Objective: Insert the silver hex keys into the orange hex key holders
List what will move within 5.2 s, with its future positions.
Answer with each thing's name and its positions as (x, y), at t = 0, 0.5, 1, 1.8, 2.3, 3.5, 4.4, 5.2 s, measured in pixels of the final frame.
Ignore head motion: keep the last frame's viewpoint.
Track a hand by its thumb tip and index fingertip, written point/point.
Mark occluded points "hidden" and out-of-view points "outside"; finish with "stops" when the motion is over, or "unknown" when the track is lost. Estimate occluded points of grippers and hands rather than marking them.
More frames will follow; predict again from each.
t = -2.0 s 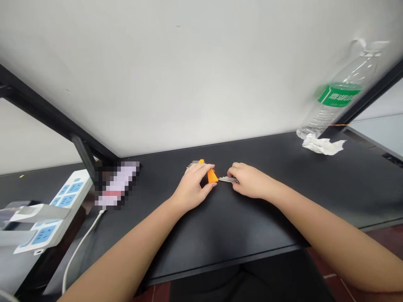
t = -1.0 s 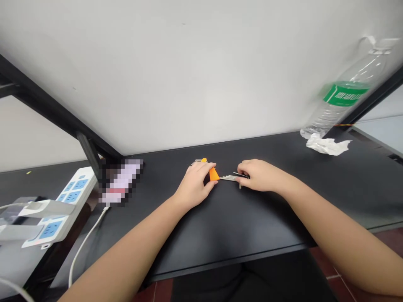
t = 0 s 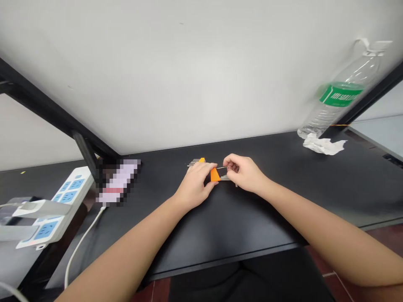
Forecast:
silver hex key: hidden hidden hidden (224, 181) (224, 181) (223, 171) (217, 179) (217, 180)
silver hex key: (221, 168) (236, 175) hidden hidden hidden hidden hidden hidden
left hand: (216, 181)/(219, 167) (213, 179)/(215, 165) (217, 182)/(219, 166) (210, 178)/(212, 164) (212, 179)/(214, 165) (211, 176)/(211, 161) (210, 181)/(213, 166) (212, 181)/(214, 166)
right hand: (232, 173)/(227, 170) (235, 180)/(239, 180) (226, 178)/(224, 176) (244, 173)/(244, 178) (240, 174)/(238, 172) (235, 169)/(231, 174) (241, 175)/(240, 178) (235, 172)/(228, 177)

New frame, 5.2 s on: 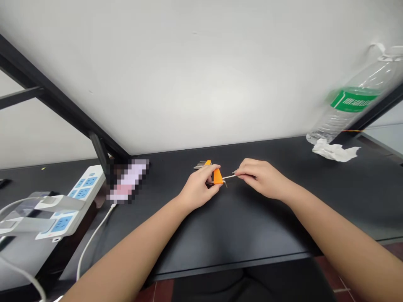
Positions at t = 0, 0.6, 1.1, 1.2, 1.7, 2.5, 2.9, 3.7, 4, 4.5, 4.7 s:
orange hex key holder: (217, 177) (223, 181) (220, 181) (220, 180) (220, 179) (222, 185) (220, 181) (223, 185) (223, 186) (220, 182) (220, 180)
silver hex key: hidden hidden (239, 173) (239, 172) (239, 180) (230, 184) (231, 178) (230, 185) (230, 186) hidden hidden
left hand: (220, 184)/(222, 169) (225, 188)/(226, 174) (222, 187)/(224, 173) (222, 188)/(224, 173) (222, 187)/(224, 173) (225, 189)/(225, 174) (222, 188)/(222, 172) (228, 193)/(227, 180) (227, 194)/(227, 180) (223, 190)/(225, 173) (222, 187)/(224, 171)
right hand: (243, 175)/(236, 180) (238, 187)/(233, 187) (247, 174)/(243, 175) (247, 175)/(245, 177) (250, 181)/(250, 182) (237, 182)/(235, 188) (241, 177)/(240, 184) (233, 187)/(228, 188) (229, 191)/(230, 190) (249, 168)/(246, 171) (248, 168)/(247, 174)

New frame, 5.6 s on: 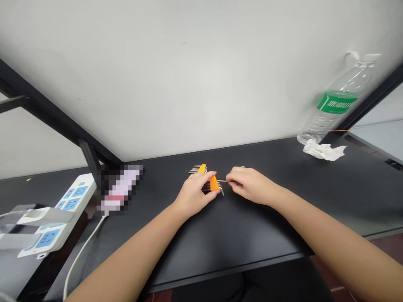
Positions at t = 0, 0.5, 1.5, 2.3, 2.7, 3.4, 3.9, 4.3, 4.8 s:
orange hex key holder: (213, 184) (219, 191) (216, 185) (217, 191) (217, 190) stops
silver hex key: hidden (239, 167) (224, 181) (221, 185) hidden hidden hidden hidden hidden
silver hex key: hidden hidden hidden hidden hidden (235, 171) (222, 180) stops
left hand: (216, 190)/(216, 174) (221, 196)/(222, 185) (219, 194)/(219, 177) (221, 198)/(222, 182) (221, 197)/(221, 179) stops
right hand: (233, 182)/(231, 186) (228, 188)/(222, 189) (233, 183)/(234, 187) (224, 185)/(223, 187) (235, 172)/(235, 175) (245, 170)/(245, 175) (234, 183)/(232, 186) stops

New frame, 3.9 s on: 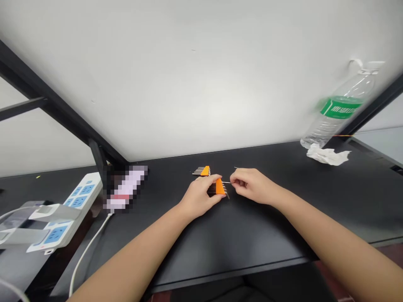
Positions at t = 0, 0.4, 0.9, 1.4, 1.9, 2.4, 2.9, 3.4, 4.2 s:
orange hex key holder: (219, 187) (220, 190) (221, 189) (222, 193) (224, 195) (221, 194) (220, 189) (220, 190) (222, 191)
silver hex key: (237, 168) (237, 168) (237, 168) (237, 168) (237, 168) (241, 176) (227, 180) (227, 183) (228, 184)
left hand: (222, 195)/(221, 179) (224, 197)/(223, 180) (224, 197)/(223, 180) (226, 202)/(226, 185) (229, 205)/(230, 187) (226, 199)/(228, 186) (224, 198)/(221, 181) (224, 198)/(221, 181) (225, 202)/(224, 183)
right hand: (238, 185)/(236, 188) (236, 184)/(237, 190) (236, 184)/(235, 189) (234, 188)/(231, 193) (234, 175)/(239, 179) (249, 181)/(250, 183) (238, 184)/(237, 187) (238, 184)/(236, 190) (239, 187)/(234, 190)

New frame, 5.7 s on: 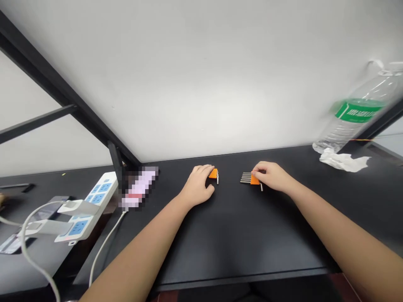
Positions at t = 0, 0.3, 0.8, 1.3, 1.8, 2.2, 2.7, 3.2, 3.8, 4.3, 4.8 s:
orange hex key holder: (254, 178) (257, 170) stops
orange hex key holder: (213, 174) (215, 177) (220, 182) (225, 186) (225, 186) (227, 187) (220, 184) (222, 182) (221, 182) (224, 185) (226, 187)
silver hex key: hidden hidden hidden hidden hidden hidden hidden hidden (242, 180) (239, 190) (238, 190)
left hand: (210, 185)/(216, 168) (216, 185)/(217, 169) (221, 189)/(222, 176) (225, 192)/(227, 180) (226, 193)/(228, 181) (229, 194)/(229, 181) (222, 188)/(222, 176) (224, 188)/(223, 174) (223, 187)/(223, 175) (226, 190)/(226, 175) (229, 193)/(229, 179)
right hand: (254, 173)/(255, 179) (258, 169)/(258, 168) (244, 181)/(244, 181) (238, 194)/(236, 190) (241, 190)/(242, 191) (238, 192)/(237, 191) (250, 184)/(244, 181) (249, 192)/(248, 194) (253, 184)/(248, 183) (246, 194)/(244, 195) (245, 188)/(240, 184)

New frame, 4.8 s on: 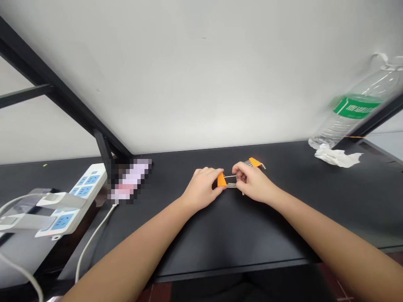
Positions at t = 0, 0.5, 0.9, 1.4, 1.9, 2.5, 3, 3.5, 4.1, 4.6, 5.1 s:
silver hex key: (230, 175) (238, 184) hidden hidden hidden hidden hidden hidden hidden hidden hidden
silver hex key: hidden hidden hidden (230, 176) (239, 183) hidden hidden hidden hidden hidden hidden
silver hex key: hidden hidden hidden hidden hidden (229, 177) (231, 175) (238, 184) hidden hidden hidden
silver hex key: hidden hidden hidden hidden hidden hidden hidden hidden hidden (230, 176) (245, 178)
left hand: (224, 187)/(225, 173) (220, 182)/(219, 168) (226, 187)/(226, 171) (227, 189)/(228, 175) (221, 185)/(222, 171) (230, 191)/(231, 175) (226, 189)/(229, 176) (220, 183)/(221, 169) (225, 188)/(227, 172) (230, 191)/(231, 179) (221, 184)/(222, 170)
right hand: (240, 182)/(236, 177) (240, 190)/(243, 188) (239, 185)/(236, 185) (238, 182)/(233, 180) (242, 186)/(247, 188) (235, 179)/(234, 182) (236, 184)/(233, 179) (249, 185)/(248, 187) (245, 180)/(240, 181) (233, 181)/(231, 179) (254, 182)/(250, 183)

